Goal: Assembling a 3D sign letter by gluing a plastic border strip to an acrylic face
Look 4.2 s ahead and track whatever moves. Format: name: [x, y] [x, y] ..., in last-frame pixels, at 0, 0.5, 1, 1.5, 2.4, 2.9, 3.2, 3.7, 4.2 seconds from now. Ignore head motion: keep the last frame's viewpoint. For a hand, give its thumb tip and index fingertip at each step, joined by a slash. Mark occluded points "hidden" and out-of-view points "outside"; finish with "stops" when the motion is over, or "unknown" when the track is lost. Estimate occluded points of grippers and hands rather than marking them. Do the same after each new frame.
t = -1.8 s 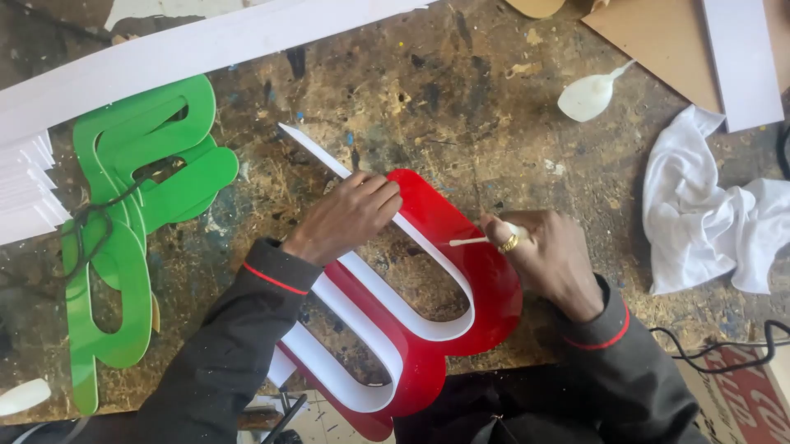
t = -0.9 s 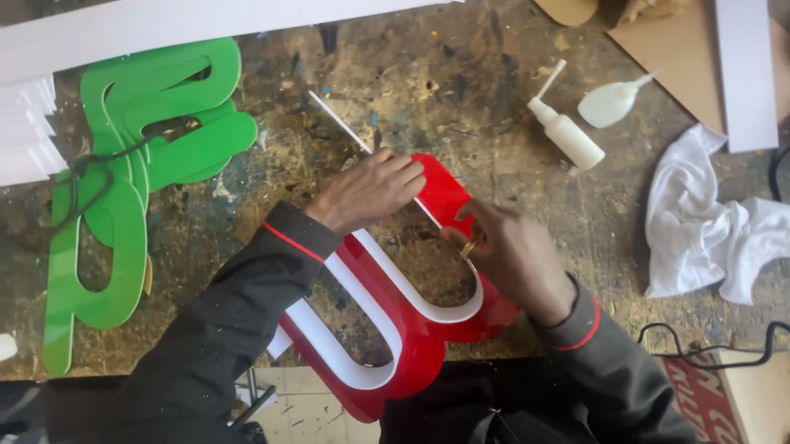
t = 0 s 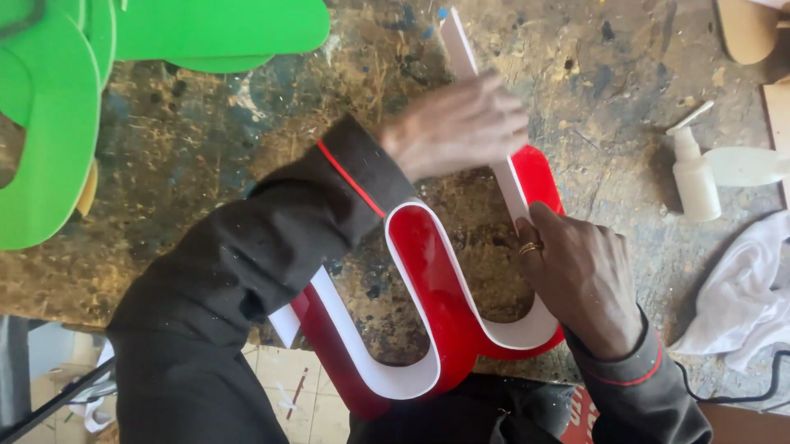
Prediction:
red acrylic letter with white border strip: [434, 284] [433, 281] [429, 279] [426, 285] [426, 282] [435, 290] [413, 268] [426, 240] [403, 222]
left hand: [485, 130]/[501, 127] [493, 140]/[498, 143] [490, 145]/[499, 150] [484, 26]/[504, 28] [397, 228]/[355, 200] [423, 294]/[397, 255] [402, 258]/[388, 208] [438, 207]/[429, 149] [512, 212]/[492, 220]
right hand: [531, 235]/[552, 246] [528, 232]/[552, 243] [530, 238]/[537, 238] [533, 234]/[524, 226] [515, 220]/[525, 222] [516, 222]/[530, 225] [508, 225]/[515, 237] [501, 242]/[495, 258] [492, 247]/[491, 253]

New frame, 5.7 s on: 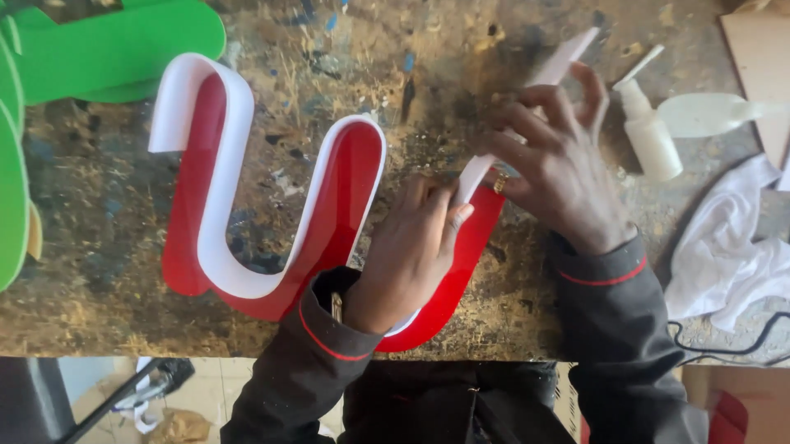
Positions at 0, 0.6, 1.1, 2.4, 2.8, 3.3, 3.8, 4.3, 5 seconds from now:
left hand: [467, 210]/[462, 185] [471, 213]/[452, 189] [475, 210]/[455, 184] [477, 207]/[451, 198] [483, 214]/[453, 199] [480, 230]/[451, 209] [440, 264]/[438, 250] [452, 238]/[448, 229] [454, 239]/[447, 231]
right hand: [485, 159]/[476, 137] [500, 148]/[499, 156] [508, 161]/[483, 157] [526, 177]/[481, 162] [501, 161]/[483, 164] [495, 172]/[485, 168] [494, 257]/[475, 228] [469, 230]/[473, 221] [489, 228]/[471, 223]

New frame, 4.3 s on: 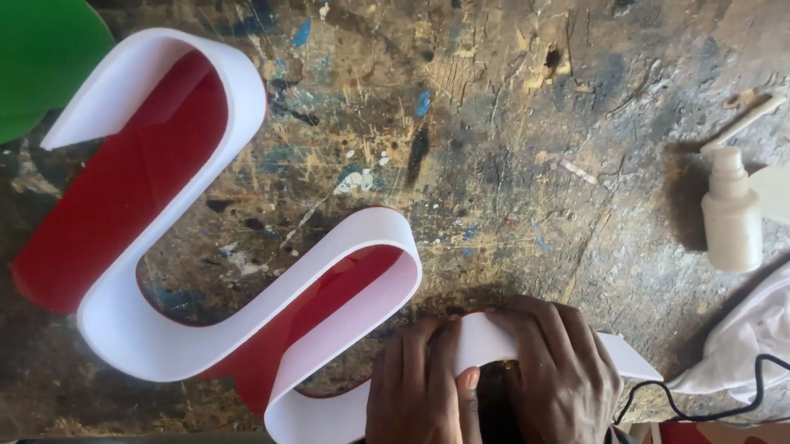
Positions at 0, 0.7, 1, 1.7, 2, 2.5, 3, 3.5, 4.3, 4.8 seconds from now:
red acrylic letter with white border strip: [296, 314] [297, 312] [299, 314] [301, 315] [303, 313] [310, 305] [312, 305] [312, 303] [309, 321] [315, 298]
left hand: [472, 370]/[459, 318] [473, 367]/[457, 318] [453, 348]/[458, 321] [446, 341]/[453, 314] [443, 338]/[452, 322] [451, 369]/[444, 345] [469, 376]/[465, 325] [481, 373]/[464, 336] [513, 394]/[513, 348] [526, 362]/[511, 329]
right hand: [492, 345]/[491, 308] [512, 323]/[489, 308] [517, 339]/[491, 313] [521, 333]/[489, 308] [515, 332]/[487, 309] [509, 333]/[490, 305] [503, 338]/[491, 311] [499, 338]/[495, 319] [494, 345]/[499, 335] [511, 337]/[508, 326]

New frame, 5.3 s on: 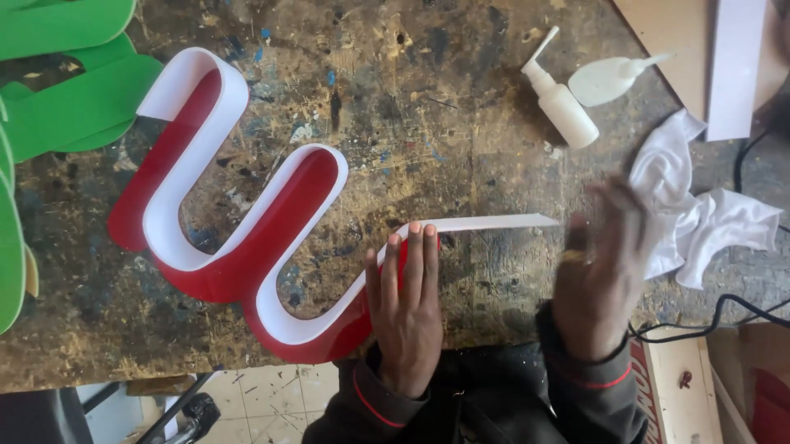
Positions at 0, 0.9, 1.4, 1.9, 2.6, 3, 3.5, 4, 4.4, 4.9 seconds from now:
red acrylic letter with white border strip: [281, 222] [272, 241] [276, 233] [284, 228] [274, 230] [274, 231] [273, 232] [273, 227] [269, 229] [268, 233]
white cloth: [694, 212] [405, 336] [446, 297] [415, 278] [450, 263] [454, 260] [416, 331] [476, 267] [397, 359] [431, 279]
left hand: [411, 270]/[429, 231] [387, 255]/[428, 228] [390, 257]/[428, 229] [390, 263]/[427, 231] [390, 259]/[427, 231] [388, 263]/[425, 232] [391, 263]/[424, 228] [386, 260]/[427, 228] stops
right hand: [586, 221]/[593, 189] [408, 431]/[385, 438] [372, 327]/[389, 293] [413, 301]/[416, 273] [446, 265]/[465, 244] [474, 262]/[463, 246] [427, 321]/[420, 316] [495, 281]/[477, 253] [362, 332]/[354, 324] [448, 284]/[426, 281]

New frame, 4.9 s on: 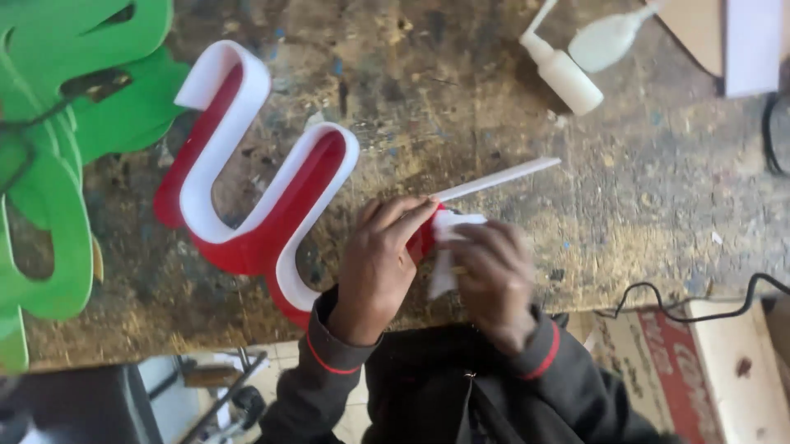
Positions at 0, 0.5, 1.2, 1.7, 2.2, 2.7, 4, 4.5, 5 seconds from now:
white cloth: [449, 244] [444, 247] [447, 229] [461, 299] [425, 232] [647, 199] stops
left hand: [404, 233]/[437, 201] [408, 226]/[440, 190] [412, 221]/[436, 187] [414, 228]/[439, 197] [404, 227]/[439, 198] [403, 228]/[433, 188] [416, 200]/[406, 194] [413, 182]/[411, 197] [404, 178]/[410, 188]
right hand: [467, 250]/[444, 247] [437, 230]/[421, 227] [458, 217]/[432, 214] [399, 306]/[389, 307] [450, 243]/[440, 233] [519, 185]/[504, 166] [442, 246]/[461, 213] [460, 240]/[469, 225] [465, 228]/[465, 223]

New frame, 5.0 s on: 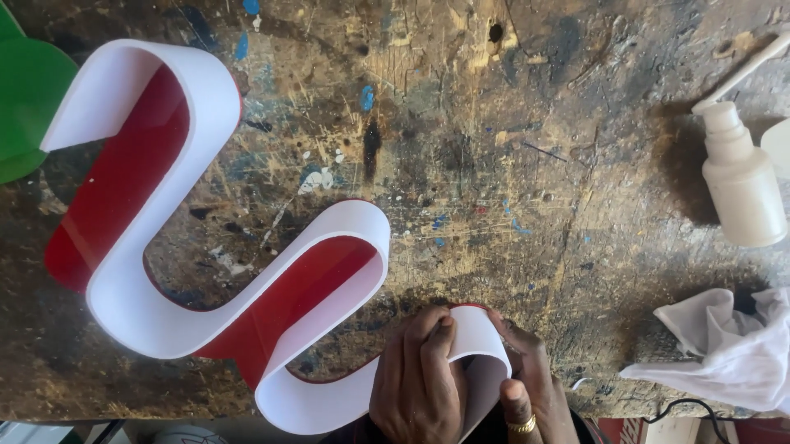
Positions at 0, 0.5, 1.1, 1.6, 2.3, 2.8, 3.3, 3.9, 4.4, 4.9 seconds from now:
red acrylic letter with white border strip: [290, 298] [292, 299] [290, 297] [290, 298] [291, 293] [290, 300] [291, 330] [263, 331] [280, 321] [276, 318]
translucent glue squeeze bottle: [778, 148] [778, 148] [778, 148] [778, 148] [778, 148] [778, 148] [778, 148] outside [428, 414] [450, 411]
left hand: [446, 320]/[451, 328] [447, 314]/[451, 326] [451, 316]/[452, 324] [439, 329]/[442, 318] [447, 320]/[448, 325] [456, 340]/[453, 327] [563, 407]/[540, 351] outside outside/[430, 391] [442, 437]/[472, 403]
right hand: [513, 375]/[495, 313] [510, 367]/[493, 317] [502, 367]/[491, 316] [504, 371]/[494, 313] [504, 366]/[487, 309] [504, 369]/[484, 313] [529, 420]/[496, 326] [514, 383]/[487, 315] [508, 385]/[486, 329] [509, 388]/[482, 331]

